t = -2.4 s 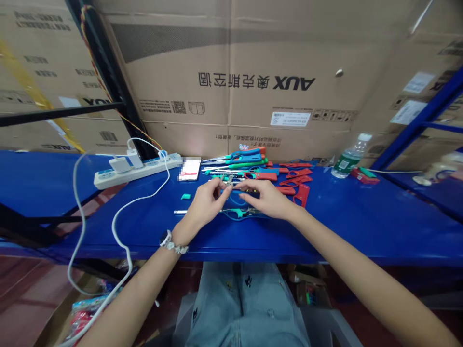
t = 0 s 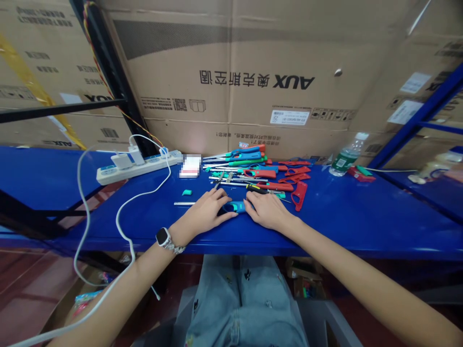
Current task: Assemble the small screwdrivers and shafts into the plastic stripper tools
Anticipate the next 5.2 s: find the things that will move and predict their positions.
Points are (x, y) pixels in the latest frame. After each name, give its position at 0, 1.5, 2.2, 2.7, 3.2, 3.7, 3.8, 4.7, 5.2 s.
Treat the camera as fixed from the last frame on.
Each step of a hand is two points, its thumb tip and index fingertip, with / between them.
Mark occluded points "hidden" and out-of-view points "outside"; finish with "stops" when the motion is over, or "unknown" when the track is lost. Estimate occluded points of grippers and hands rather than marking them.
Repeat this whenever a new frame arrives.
blue plastic tool with metal shaft: (226, 205) (227, 206) (223, 206) (226, 182) (227, 174) (228, 174) (231, 173) (244, 180) (245, 183)
blue plastic handle cover: (239, 205) (239, 205) (234, 205) (237, 191) (238, 191) (239, 191) (240, 189) (234, 188) (235, 192)
left hand: (238, 214)/(234, 204) (232, 210)/(232, 202) (232, 210)/(231, 207) (232, 184)/(221, 185) (238, 157)/(234, 180) (245, 168)/(245, 184) (248, 170)/(248, 184) (240, 188)/(240, 177) (238, 193)/(235, 191)
right hand: (244, 201)/(248, 203) (242, 211)/(253, 212) (234, 211)/(243, 208) (236, 191)/(239, 199) (237, 184)/(239, 204) (240, 184)/(235, 197) (242, 184)/(235, 192) (245, 173)/(244, 181) (243, 178)/(245, 185)

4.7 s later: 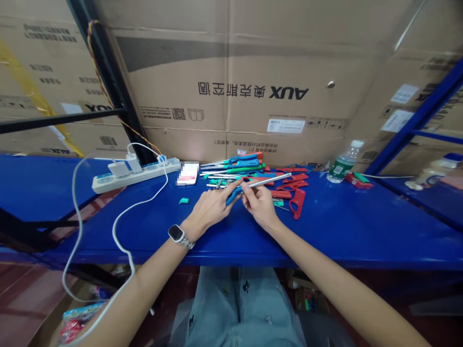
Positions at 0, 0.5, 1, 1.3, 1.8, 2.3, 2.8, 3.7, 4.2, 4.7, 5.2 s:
blue plastic tool with metal shaft: (242, 188) (242, 192) (243, 192) (245, 191) (246, 193) (250, 195) (250, 196) (238, 185) (225, 218) stops
blue plastic handle cover: (231, 197) (232, 200) (231, 199) (232, 199) (230, 201) (234, 201) (235, 199) (246, 192) (235, 216) (238, 216) (239, 211)
left hand: (238, 196)/(238, 185) (236, 202)/(233, 199) (229, 203)/(232, 198) (225, 206)/(227, 197) (223, 206)/(224, 198) (236, 207)/(225, 204) (233, 206)/(237, 197) (242, 204)/(237, 218) (237, 220)/(230, 213) (235, 222)/(231, 215) (228, 219)/(228, 212)
right hand: (242, 182)/(242, 190) (240, 187)/(243, 194) (240, 188)/(244, 192) (240, 187)/(245, 191) (242, 189)/(248, 191) (241, 198)/(246, 199) (242, 201)/(242, 196) (238, 192)/(234, 190) (235, 222)/(234, 217) (234, 228)/(233, 219) (236, 219)/(232, 210)

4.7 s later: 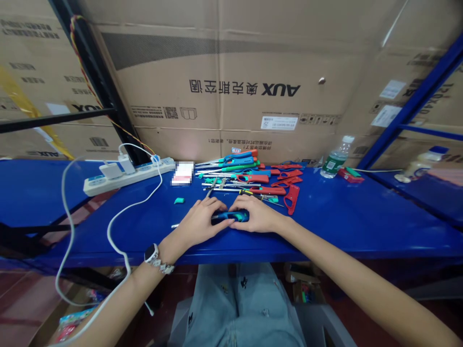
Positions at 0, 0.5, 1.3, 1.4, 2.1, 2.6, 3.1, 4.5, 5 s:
blue plastic handle cover: (234, 214) (234, 209) (244, 201) (245, 192) (241, 199) hidden hidden hidden hidden
left hand: (231, 220)/(226, 213) (223, 217)/(224, 211) (228, 217)/(233, 215) (227, 217)/(232, 215) (222, 218)/(229, 211) (221, 212)/(225, 214) (220, 211)/(225, 215) (221, 214)/(221, 219) (218, 219)/(219, 220)
right hand: (229, 226)/(229, 217) (231, 217)/(227, 208) (238, 203)/(235, 196) (241, 198)/(237, 191) (243, 204)/(235, 195) (234, 218)/(233, 212) stops

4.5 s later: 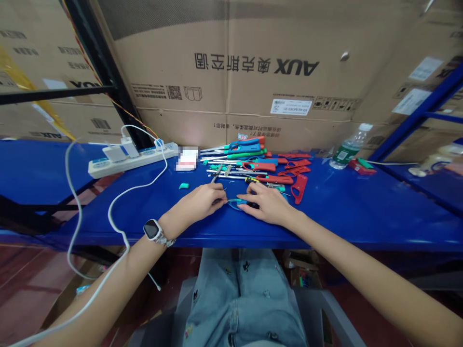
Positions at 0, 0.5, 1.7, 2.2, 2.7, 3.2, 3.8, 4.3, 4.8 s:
blue plastic handle cover: hidden hidden (265, 191) (261, 196) (263, 197) (265, 194) (265, 198) (263, 201) (260, 203)
left hand: (226, 200)/(226, 206) (223, 205)/(224, 206) (228, 209)/(227, 204) (239, 207)/(237, 200) (246, 206)/(244, 198) (251, 203)/(245, 200) (250, 209)/(248, 198) stops
right hand: (239, 206)/(237, 199) (239, 206)/(236, 198) (257, 193)/(260, 191) (254, 198)/(257, 196) (255, 202)/(259, 200) (253, 198)/(259, 198) (257, 198)/(259, 199) (257, 201)/(255, 198) (257, 202)/(256, 199)

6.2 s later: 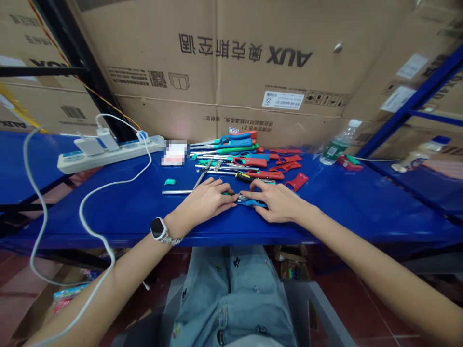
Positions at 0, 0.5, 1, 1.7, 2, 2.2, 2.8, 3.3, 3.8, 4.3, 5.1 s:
blue plastic tool with metal shaft: (226, 199) (226, 196) (227, 195) (218, 194) (224, 194) (224, 195) (221, 196) (222, 195) (221, 196) (222, 195) (210, 196)
blue plastic handle cover: (252, 202) (254, 202) (251, 198) (236, 167) (249, 178) (247, 186) (245, 185) (243, 186) (244, 185) (247, 181) (245, 176)
left hand: (236, 204)/(238, 200) (233, 200)/(235, 193) (233, 198)/(237, 192) (232, 199)/(229, 171) (235, 199)/(236, 188) (234, 199)/(236, 191) (234, 199)/(236, 185) (235, 198)/(231, 195) (236, 200)/(232, 195) (237, 200)/(232, 194) (211, 201)/(209, 183)
right hand: (254, 205)/(239, 194) (247, 205)/(242, 195) (243, 202)/(241, 189) (229, 170)/(223, 158) (242, 180)/(238, 171) (242, 186)/(242, 180) (241, 186)/(240, 180) (239, 187)/(239, 184) (239, 187)/(240, 185) (244, 183)/(245, 185) (237, 179)/(244, 172)

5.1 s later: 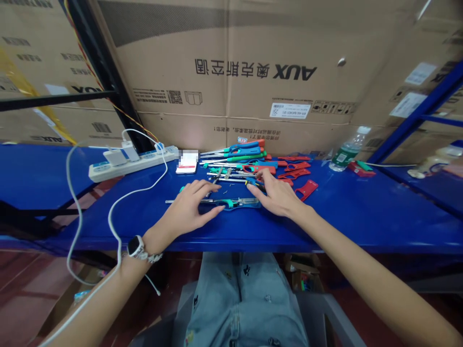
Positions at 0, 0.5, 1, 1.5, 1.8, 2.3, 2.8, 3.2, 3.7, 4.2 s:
blue plastic tool with metal shaft: (223, 202) (214, 201) (212, 201) (212, 202) (213, 201) (212, 202) (214, 205) (222, 207) (227, 206) (224, 195)
blue plastic handle cover: (255, 183) (227, 194) (223, 201) (224, 200) (225, 201) (223, 201) (227, 203) (233, 206) (240, 205) (240, 198)
left hand: (223, 207)/(222, 190) (219, 215)/(214, 195) (219, 215)/(212, 194) (219, 213)/(214, 199) (219, 213)/(215, 199) (218, 213)/(216, 201) (226, 210)/(223, 200) (225, 210)/(227, 201) (231, 205)/(229, 207) (229, 197)/(228, 195)
right hand: (247, 186)/(254, 180) (220, 202)/(221, 193) (215, 210)/(217, 200) (216, 209)/(218, 199) (217, 210)/(219, 200) (219, 208)/(216, 203) (225, 204)/(218, 197) (236, 199)/(240, 197) (236, 201)/(247, 198) (238, 204)/(246, 204)

